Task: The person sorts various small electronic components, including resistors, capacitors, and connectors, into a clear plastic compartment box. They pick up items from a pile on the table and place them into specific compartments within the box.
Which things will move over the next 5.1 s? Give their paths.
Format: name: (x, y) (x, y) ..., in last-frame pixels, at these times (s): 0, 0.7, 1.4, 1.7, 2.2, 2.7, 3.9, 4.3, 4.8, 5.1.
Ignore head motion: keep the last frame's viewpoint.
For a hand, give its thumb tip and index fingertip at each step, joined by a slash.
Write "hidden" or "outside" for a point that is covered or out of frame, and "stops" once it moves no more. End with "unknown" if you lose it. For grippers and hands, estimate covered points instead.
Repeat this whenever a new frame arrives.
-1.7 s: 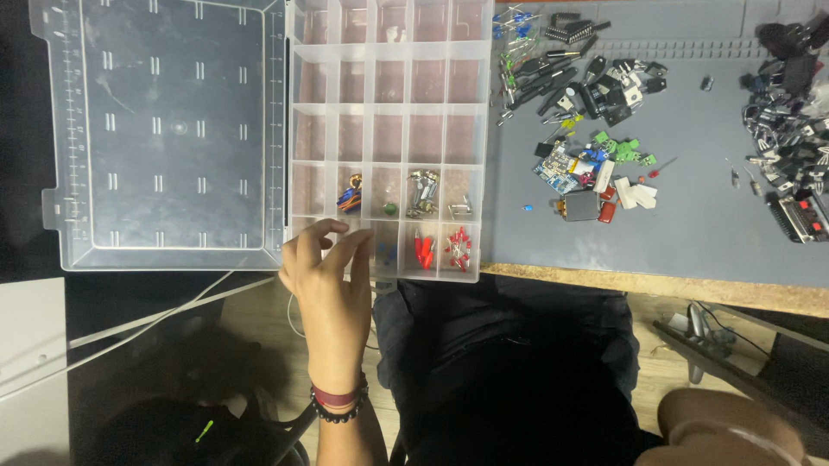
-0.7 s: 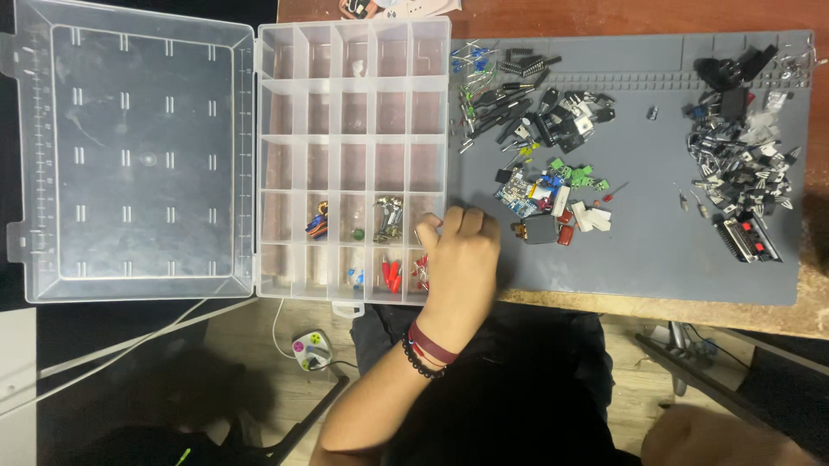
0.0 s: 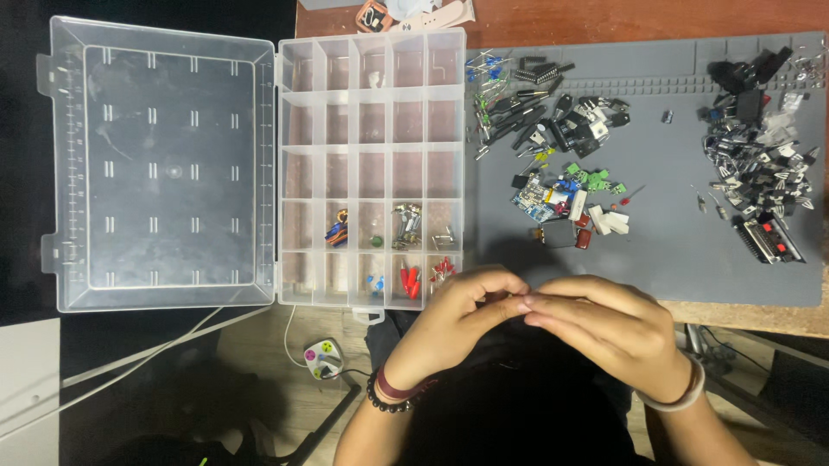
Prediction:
left hand: (527, 300)/(529, 307) (527, 279)/(528, 282) (520, 269)/(519, 270) (523, 279)/(529, 281) (520, 271)/(519, 269) (524, 275)/(528, 271) (526, 284)/(523, 285) (518, 300)/(524, 293) (353, 285)/(357, 277) (357, 289)/(369, 271)
right hand: (536, 320)/(529, 300) (541, 279)/(543, 279) (528, 272)/(522, 269) (524, 276)/(519, 273) (529, 266)/(526, 265) (531, 271)/(530, 271) (538, 278)/(535, 277) (517, 301)/(512, 304) (550, 248)/(558, 242) (547, 250)/(550, 221)

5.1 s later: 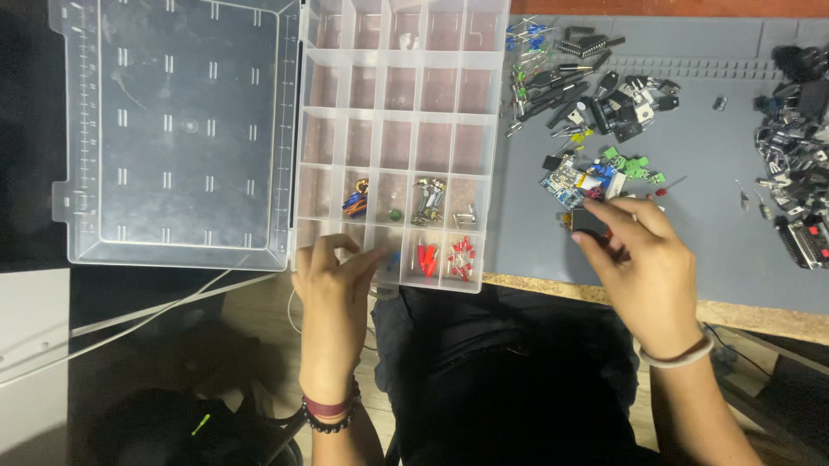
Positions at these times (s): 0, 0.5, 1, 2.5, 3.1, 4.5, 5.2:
black square display module: (589, 221) (589, 235) (588, 251) (585, 271) (595, 259) hidden (560, 266)
left hand: (377, 262)/(390, 245) (443, 238)/(445, 221) (611, 276)/(589, 217) (568, 299)/(572, 258) (577, 287)/(572, 272) (569, 249)/(557, 255) (583, 263)/(547, 278)
right hand: (578, 237)/(585, 206) (593, 222)/(594, 201) (596, 237)/(585, 244) (567, 291)/(579, 242) (612, 237)/(602, 252) (584, 253)/(564, 262) (586, 283)/(564, 304)

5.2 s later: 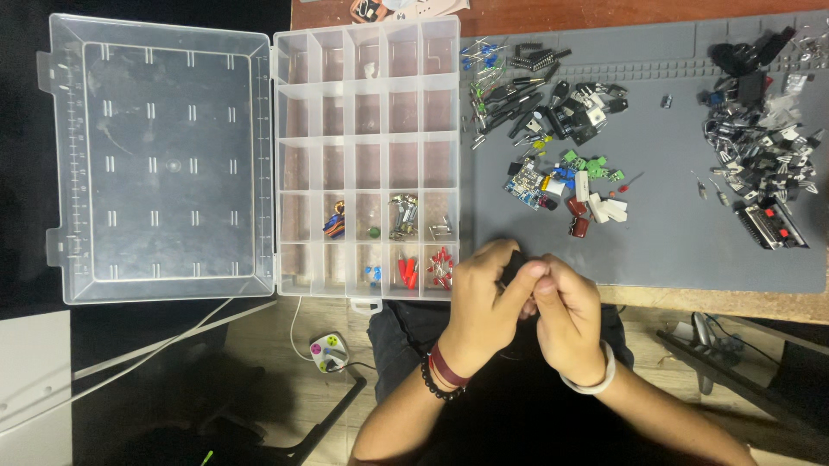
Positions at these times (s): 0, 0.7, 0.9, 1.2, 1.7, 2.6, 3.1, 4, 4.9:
black square display module: (514, 267) (509, 300) (517, 304) (510, 285) (542, 290) (549, 273) (541, 266) (526, 262) (525, 269)
left hand: (539, 263)/(513, 280) (519, 249)/(502, 300) (515, 253)/(503, 301) (499, 242)/(514, 283) (530, 251)/(556, 225) (570, 307)/(559, 249) (566, 296)/(547, 236) (538, 293)/(538, 244) (539, 293)/(536, 244)
right hand: (545, 282)/(533, 303) (538, 301)/(537, 329) (550, 294)/(540, 326) (525, 265)/(512, 294) (561, 256)/(515, 257) (591, 231)/(557, 262) (577, 225)/(549, 250) (518, 300)/(506, 259) (516, 311)/(506, 262)

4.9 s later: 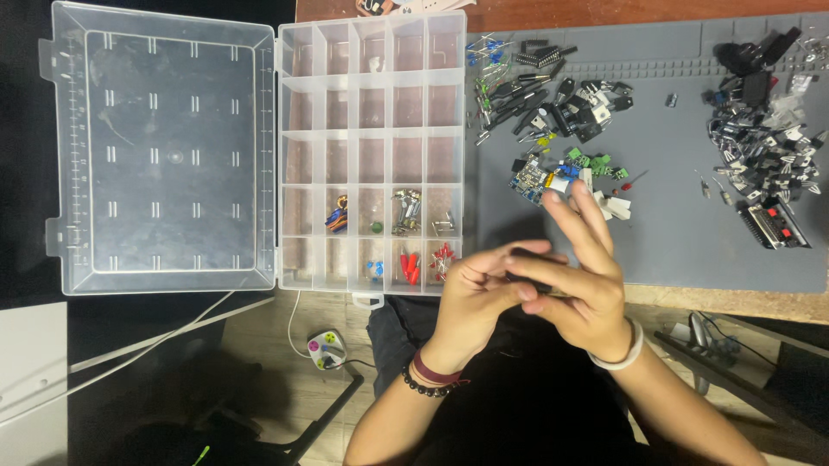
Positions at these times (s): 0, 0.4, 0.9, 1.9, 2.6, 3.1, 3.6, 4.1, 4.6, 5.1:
black square display module: (528, 265) (532, 270) (517, 252) (521, 259) (523, 275) (519, 254) (525, 269) (524, 256) (524, 267) (519, 254)
left hand: (542, 290)/(540, 241) (545, 293)/(539, 240) (533, 272)/(524, 225) (533, 280)/(529, 234) (521, 291)/(518, 252) (532, 276)/(532, 235) (537, 283)/(529, 261) (539, 282)/(537, 232) (543, 290)/(545, 244) (528, 274)/(533, 234)
right hand: (520, 308)/(510, 258) (527, 317)/(515, 233) (513, 279)/(508, 252) (523, 286)/(511, 264) (526, 304)/(503, 246) (522, 275)/(523, 259) (539, 287)/(503, 243) (537, 275)/(541, 259) (548, 284)/(509, 248) (534, 271)/(551, 248)

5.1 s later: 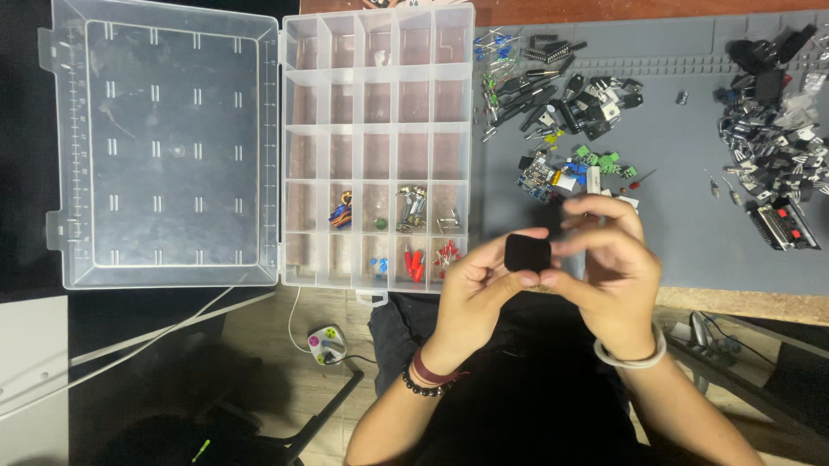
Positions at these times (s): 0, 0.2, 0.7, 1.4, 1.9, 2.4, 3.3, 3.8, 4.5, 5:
black square display module: (527, 254) (544, 265) (553, 264) (560, 273) (553, 274) (552, 262) (565, 276) (567, 274) (557, 274) (552, 271)
left hand: (536, 274)/(542, 234) (531, 263)/(546, 266) (541, 298)/(554, 249) (546, 291)/(553, 290) (538, 284)/(544, 303) (539, 272)/(547, 294) (556, 279)/(558, 301) (553, 283)/(551, 303) (550, 277)/(544, 297) (535, 278)/(536, 300)
right hand: (543, 272)/(560, 248) (523, 282)/(519, 238) (526, 268)/(545, 243) (569, 233)/(570, 230) (566, 235)/(584, 234) (575, 234)/(571, 235) (570, 225)/(559, 291) (570, 221)/(556, 280) (560, 240)/(558, 278) (575, 222)/(548, 276)

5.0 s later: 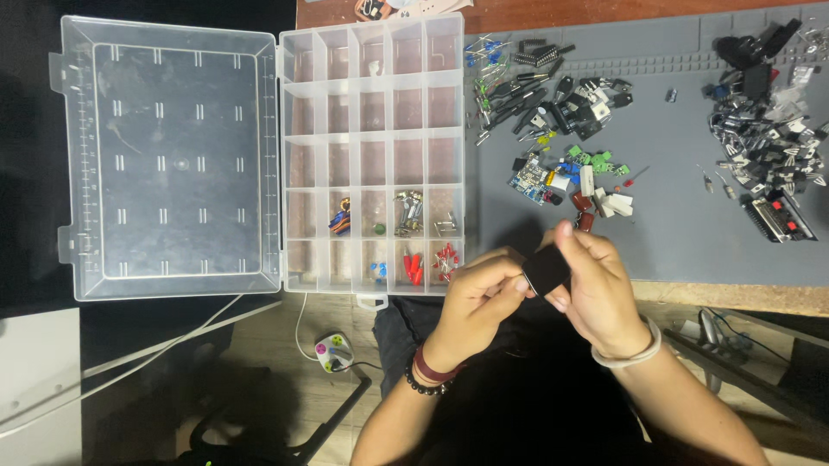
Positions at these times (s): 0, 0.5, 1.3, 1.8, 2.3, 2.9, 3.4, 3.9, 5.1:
black square display module: (545, 269) (546, 283) (543, 265) (545, 277) (543, 303) (319, 239) (287, 229) (304, 213) (309, 215)
left hand: (529, 276)/(531, 298) (538, 287)/(534, 303) (535, 276)/(533, 289) (541, 279)/(537, 295) (528, 317)/(524, 334) (329, 264)/(333, 264) (277, 240)/(284, 236) (294, 225)/(300, 215) (504, 243)/(505, 230)
right hand: (567, 221)/(543, 275) (542, 248)/(561, 291) (518, 279)/(532, 267) (549, 241)/(550, 283) (551, 305)/(585, 292) (641, 208)/(625, 264) (625, 213)/(615, 266) (628, 213)/(619, 265) (578, 192)/(586, 176)

